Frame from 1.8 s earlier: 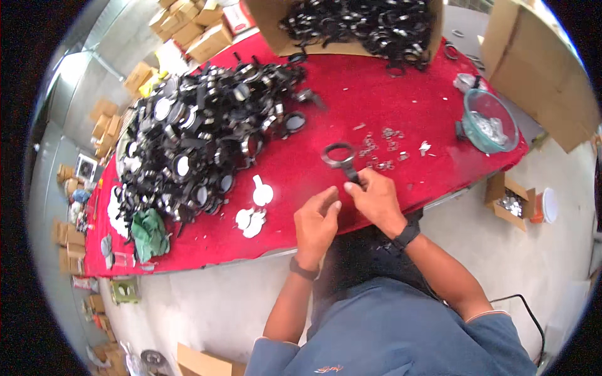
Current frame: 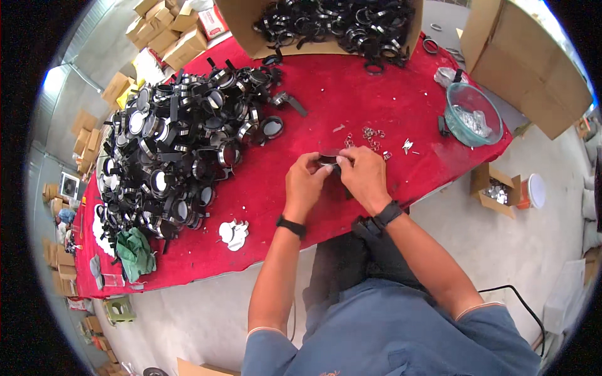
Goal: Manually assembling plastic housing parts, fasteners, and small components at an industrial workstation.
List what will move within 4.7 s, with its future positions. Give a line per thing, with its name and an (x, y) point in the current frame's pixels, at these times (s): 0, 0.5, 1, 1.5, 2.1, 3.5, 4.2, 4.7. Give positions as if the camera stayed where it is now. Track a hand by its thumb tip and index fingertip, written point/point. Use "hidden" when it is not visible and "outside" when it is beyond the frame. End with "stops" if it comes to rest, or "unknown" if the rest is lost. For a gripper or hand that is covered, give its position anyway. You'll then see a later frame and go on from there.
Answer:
black ring housing with handle: (329, 161) (335, 160) (337, 163) (338, 165) (329, 172) (338, 173) stops
small metal spring clip: hidden hidden hidden hidden hidden (346, 178) (336, 176) (332, 175)
left hand: (327, 168)/(317, 153) (334, 168)/(324, 155) (333, 171)/(327, 157) (329, 173)/(325, 159) (327, 196)/(322, 169) (339, 191)/(329, 166) (331, 177)/(331, 165) (328, 180)/(326, 168)
right hand: (342, 157)/(343, 154) (346, 163)/(347, 162) (347, 169)/(348, 167) (343, 175)/(347, 176) (334, 169)/(339, 162) (354, 178)/(353, 176) (347, 179)/(342, 175) (399, 155)/(400, 151)

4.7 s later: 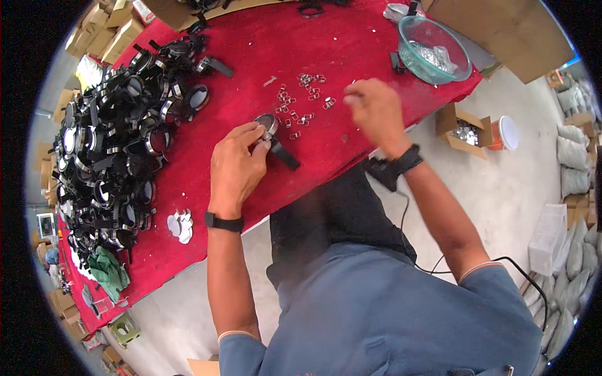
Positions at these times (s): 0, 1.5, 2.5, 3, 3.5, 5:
right hand: (346, 100)/(347, 96) (281, 125)/(283, 124) (276, 125)/(278, 124) (276, 130)/(280, 130) (281, 134)/(283, 133) (282, 138)/(270, 135)

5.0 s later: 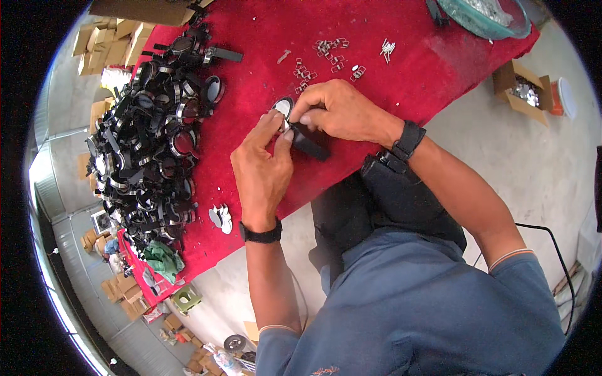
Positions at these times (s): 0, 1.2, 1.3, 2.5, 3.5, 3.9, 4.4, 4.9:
black ring housing with handle: (292, 123) (292, 124) (292, 123) (293, 123) (291, 117) (292, 114) (290, 111) (297, 112)
left hand: (283, 136)/(278, 116) (282, 135)/(276, 116) (282, 136)/(277, 117) (285, 138)/(278, 117) (287, 134)/(279, 116) (286, 131)/(277, 111) (289, 124)/(279, 107) (316, 136)/(284, 107)
right hand: (308, 120)/(294, 120) (297, 117)/(291, 115) (296, 116)/(291, 114) (299, 118)/(304, 114) (314, 141)/(295, 127) (317, 125)/(302, 111) (317, 138)/(297, 121) (422, 31)/(424, 32)

